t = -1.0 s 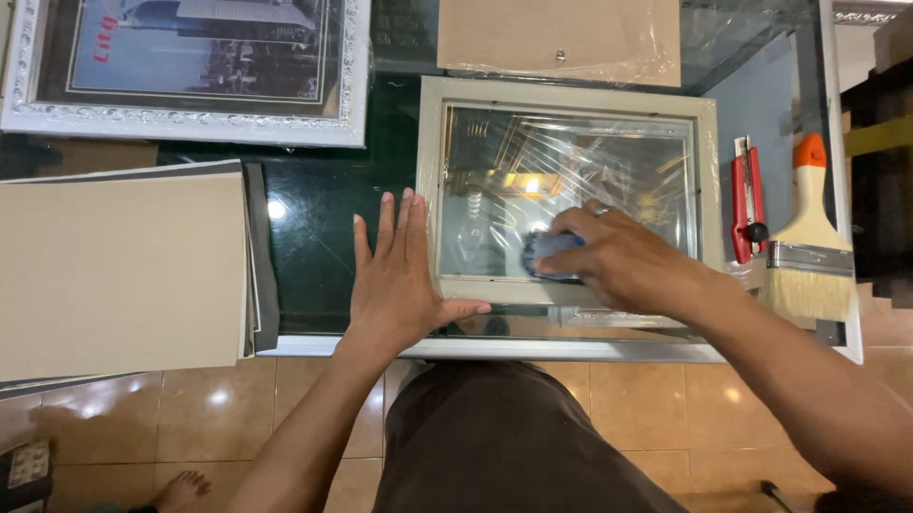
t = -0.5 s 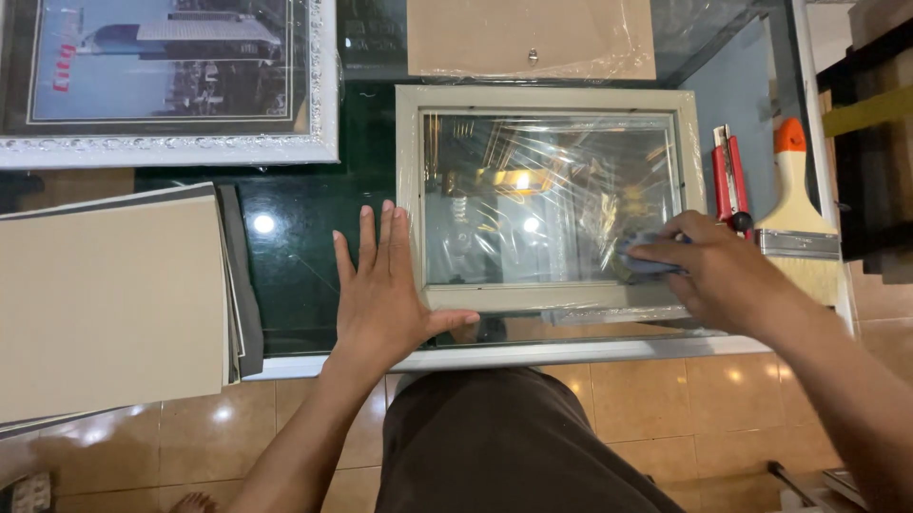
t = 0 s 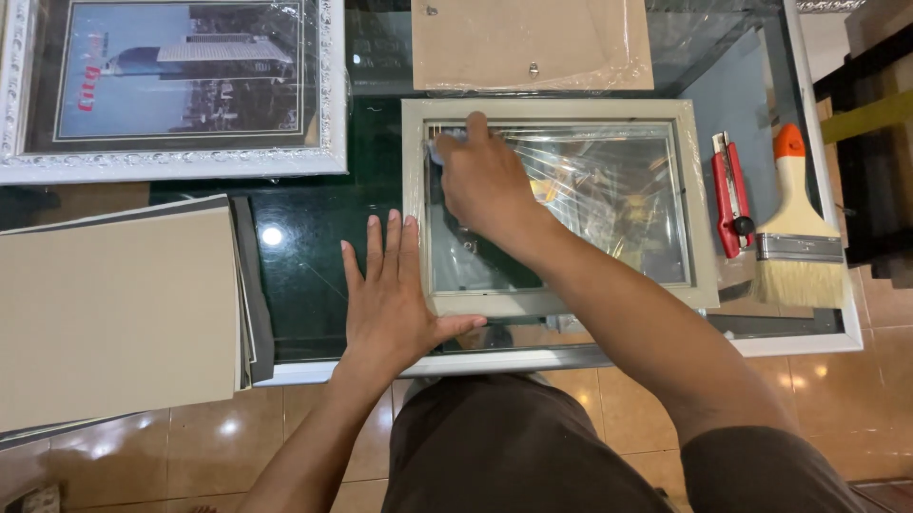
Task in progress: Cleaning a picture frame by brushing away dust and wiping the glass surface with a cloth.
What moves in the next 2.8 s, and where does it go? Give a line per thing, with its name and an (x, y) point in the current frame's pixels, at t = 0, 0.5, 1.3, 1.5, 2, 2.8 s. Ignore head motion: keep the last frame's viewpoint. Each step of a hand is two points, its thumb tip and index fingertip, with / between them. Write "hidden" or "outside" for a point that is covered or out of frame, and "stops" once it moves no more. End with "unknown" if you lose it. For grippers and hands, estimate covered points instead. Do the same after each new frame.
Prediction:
small blue cloth: (447, 145) (659, 138) (685, 265) (660, 267) (466, 229) (538, 129)
right hand: (457, 174)/(443, 149) (651, 154)/(648, 128) (691, 278)/(673, 252) (680, 287)/(645, 268) (495, 251)/(464, 231) (546, 151)/(552, 125)

